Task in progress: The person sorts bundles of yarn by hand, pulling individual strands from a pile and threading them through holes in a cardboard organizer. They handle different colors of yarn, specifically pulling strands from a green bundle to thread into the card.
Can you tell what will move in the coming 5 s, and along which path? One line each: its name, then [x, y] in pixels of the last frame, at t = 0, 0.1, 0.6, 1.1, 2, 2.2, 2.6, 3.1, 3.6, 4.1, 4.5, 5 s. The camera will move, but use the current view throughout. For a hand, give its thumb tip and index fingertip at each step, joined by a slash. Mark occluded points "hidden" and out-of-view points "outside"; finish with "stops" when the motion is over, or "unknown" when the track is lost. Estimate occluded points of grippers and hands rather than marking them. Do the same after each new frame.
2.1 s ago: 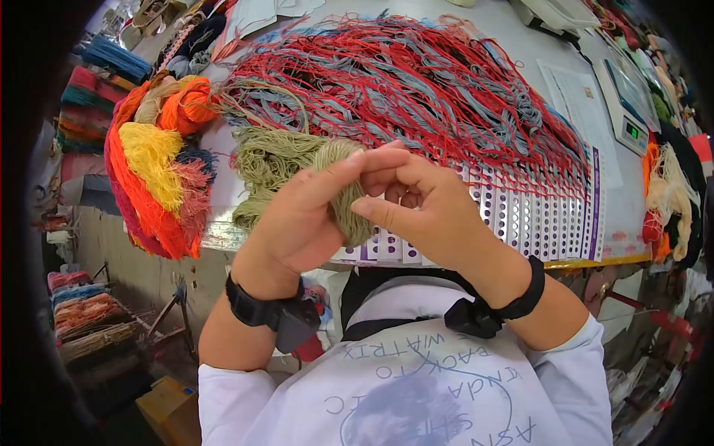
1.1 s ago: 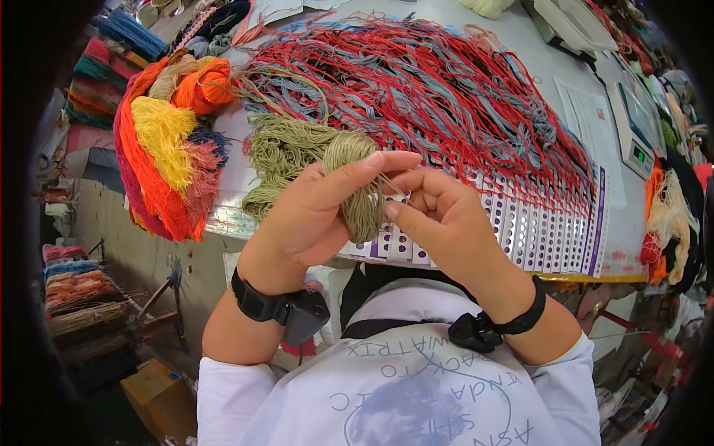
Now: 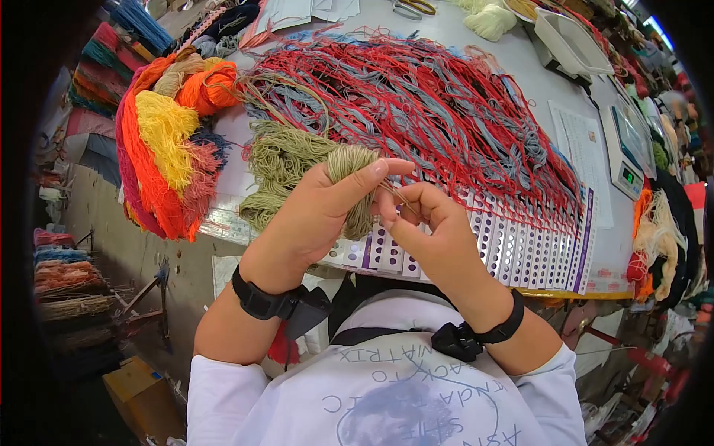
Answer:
olive green yarn bundle: [307, 165] [308, 165] [256, 164] [310, 157] [310, 164] [325, 158] [335, 162] [282, 159] [342, 173] [339, 170] [276, 156] [297, 129]
olive green yarn strand: [396, 195] [396, 197] [481, 135] [432, 205] [439, 209] [425, 212] [433, 207] [357, 168] hidden hidden hidden hidden
olive green yarn strand: hidden hidden hidden hidden hidden hidden hidden hidden [403, 206] [412, 203] [483, 165] [482, 198]
left hand: [382, 164]/[406, 168] [383, 165]/[407, 167] [169, 118]/[168, 124] [390, 199]/[399, 201] [373, 168]/[376, 171] [348, 147]/[358, 146] [412, 204]/[417, 193] [265, 70]/[271, 68] [393, 170]/[431, 178] [395, 183]/[417, 173] [205, 114]/[209, 115] [344, 139]/[367, 143]
right hand: [393, 219]/[393, 212] [388, 220]/[389, 207] [642, 243]/[640, 242] [461, 212]/[459, 210] [440, 227]/[438, 216] [442, 222]/[445, 219] [441, 216]/[444, 206] [439, 215]/[441, 207] [408, 219]/[404, 213] [427, 220]/[425, 219] [619, 233]/[619, 244] [581, 217]/[577, 216]

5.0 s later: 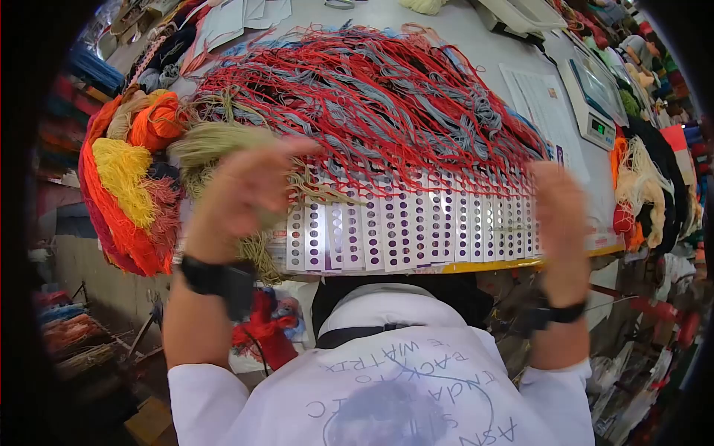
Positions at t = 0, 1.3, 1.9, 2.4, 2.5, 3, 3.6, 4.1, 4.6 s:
olive green yarn bundle: [223, 151] [278, 164] [238, 169] [310, 174] [305, 176] [292, 173] [252, 193] [286, 161] [293, 164]
olive green yarn strand: [424, 178] [396, 200] [311, 164] hidden hidden hidden hidden hidden hidden
olive green yarn strand: hidden hidden hidden hidden [372, 207] [377, 217] [433, 139] [420, 191] [410, 204]
left hand: [268, 149]/[295, 148] [341, 158]/[348, 158] [204, 104]/[205, 105] [370, 173]/[401, 170] [363, 172]/[401, 172] [356, 180]/[380, 168] [169, 155]/[172, 162] [374, 192]/[379, 194] [393, 208]/[396, 208]
right hand: [546, 178]/[541, 178] [413, 201]/[415, 199] [413, 207]/[413, 197] [379, 218]/[377, 206] [378, 220]/[375, 217] [390, 212]/[377, 222] [617, 181]/[621, 198] [452, 194]/[448, 192] [418, 210]/[417, 204]

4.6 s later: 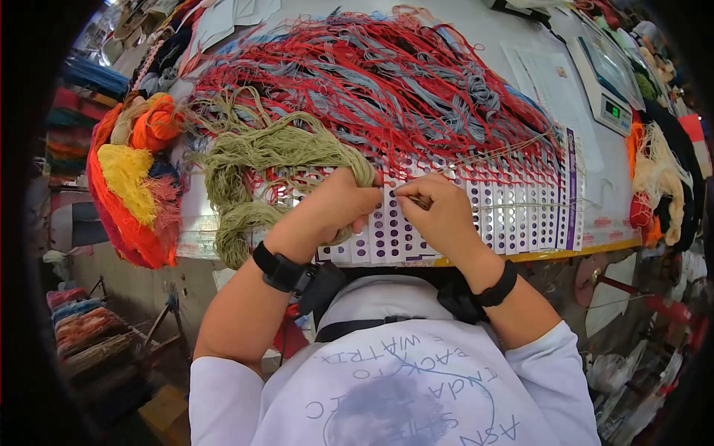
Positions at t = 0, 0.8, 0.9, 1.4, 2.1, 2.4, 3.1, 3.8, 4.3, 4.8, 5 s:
olive green yarn bundle: [273, 158] [284, 161] [282, 158] [296, 147] [295, 160] [283, 167] [288, 169] [284, 174] [281, 173] [151, 173] [128, 153]
olive green yarn strand: [396, 193] [394, 191] [392, 191] [362, 180] hidden hidden hidden hidden hidden hidden hidden
olive green yarn strand: hidden hidden hidden hidden hidden hidden [361, 200] [365, 197] [370, 200] [444, 264] [455, 217]
left hand: [378, 198]/[381, 198] [275, 131]/[288, 128] [279, 133]/[290, 129] [300, 146]/[303, 142] [353, 158]/[397, 159] [338, 163]/[389, 167] [344, 174]/[390, 171] [334, 169]/[379, 166] [330, 226]/[351, 196] [52, 151]/[59, 136] unknown
right hand: [404, 200]/[404, 193] [418, 200]/[419, 195] [417, 193]/[420, 190] [418, 195]/[417, 182] [364, 211]/[362, 199] [363, 215]/[358, 211] [367, 214]/[366, 213] [378, 208]/[376, 213] [390, 224]/[387, 228] [699, 256]/[700, 243] [666, 181]/[654, 158]

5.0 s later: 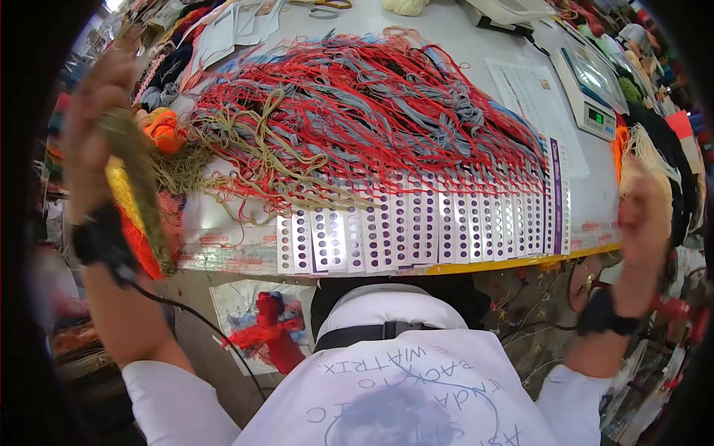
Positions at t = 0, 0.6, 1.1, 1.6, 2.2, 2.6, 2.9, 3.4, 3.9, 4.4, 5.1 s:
olive green yarn bundle: [139, 162] [293, 158] [301, 156] [312, 153] [243, 153] [128, 115] [113, 110] [310, 176] [317, 179] [322, 179] [266, 169]
olive green yarn strand: [441, 225] [451, 182] [433, 190] [406, 198] [322, 171] [337, 186] [337, 186] hidden hidden hidden hidden
olive green yarn strand: hidden hidden hidden hidden hidden hidden hidden hidden hidden [406, 218] [479, 187]
left hand: [98, 62]/[109, 47] [394, 206]/[395, 204] [381, 192]/[380, 193] [368, 171]/[375, 165] [213, 106]/[213, 106] unknown
right hand: [644, 176]/[633, 157] [410, 203]/[410, 200] [420, 213]/[412, 198] [424, 196]/[427, 194] [422, 206]/[419, 194] [415, 213]/[414, 197] [414, 213]/[413, 198] [403, 232]/[398, 220] [408, 239]/[405, 237] [421, 228]/[417, 228] [659, 222]/[657, 226]

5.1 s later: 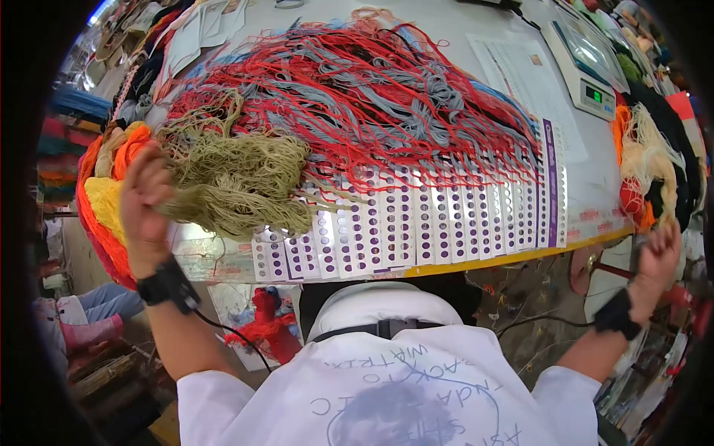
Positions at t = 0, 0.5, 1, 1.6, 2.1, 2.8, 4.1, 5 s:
olive green yarn bundle: [229, 181] [270, 187] [275, 185] [291, 171] [245, 156] [317, 161] [248, 183] [273, 181]
olive green yarn strand: [446, 192] [445, 176] [437, 182] [405, 189] [339, 166] hidden hidden hidden
olive green yarn strand: hidden hidden hidden hidden hidden hidden [454, 152] [468, 173]
left hand: [146, 156]/[157, 149] [383, 202]/[387, 201] [380, 195]/[378, 201] [391, 191]/[395, 182] [177, 67]/[180, 70] [385, 186]/[421, 183] [172, 172]/[183, 171] [400, 199]/[400, 200]
right hand: [664, 215]/[662, 220] [400, 199]/[402, 197] [411, 210]/[405, 197] [412, 198]/[417, 191] [410, 199]/[411, 190] [391, 229]/[389, 217] [606, 194]/[605, 202] [418, 200]/[419, 199]

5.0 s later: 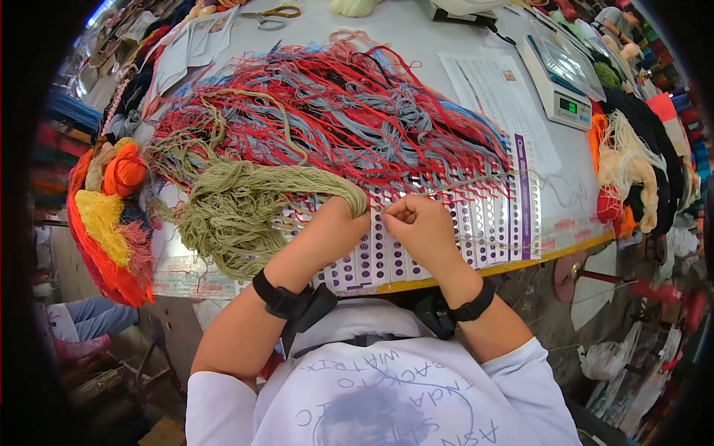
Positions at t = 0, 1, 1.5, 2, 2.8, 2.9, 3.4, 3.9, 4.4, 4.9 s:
olive green yarn bundle: [251, 203] [256, 199] [220, 187] [258, 206] [255, 211] [254, 210] [246, 201] [230, 201] [271, 200] [273, 200]
olive green yarn strand: [435, 192] [427, 207] [287, 175] hidden hidden hidden hidden hidden hidden hidden
olive green yarn strand: hidden hidden hidden hidden [338, 227] [337, 224] [357, 230] [431, 204] [471, 189] [460, 197]
left hand: [370, 219]/[371, 220] [372, 210]/[376, 199] [177, 103]/[175, 103] [334, 193]/[378, 188] [319, 203]/[372, 195] [318, 202]/[371, 194] [299, 217]/[344, 217] [154, 150]/[168, 139] [391, 220]/[392, 224] [393, 220]/[392, 224]
right hand: [388, 220]/[389, 218] [396, 219]/[400, 213] [396, 219]/[398, 212] [353, 241]/[350, 223] [347, 237]/[348, 236] [347, 235]/[346, 234] [391, 249]/[388, 251] [651, 222]/[647, 213] [406, 219]/[406, 215] [416, 230]/[411, 220]

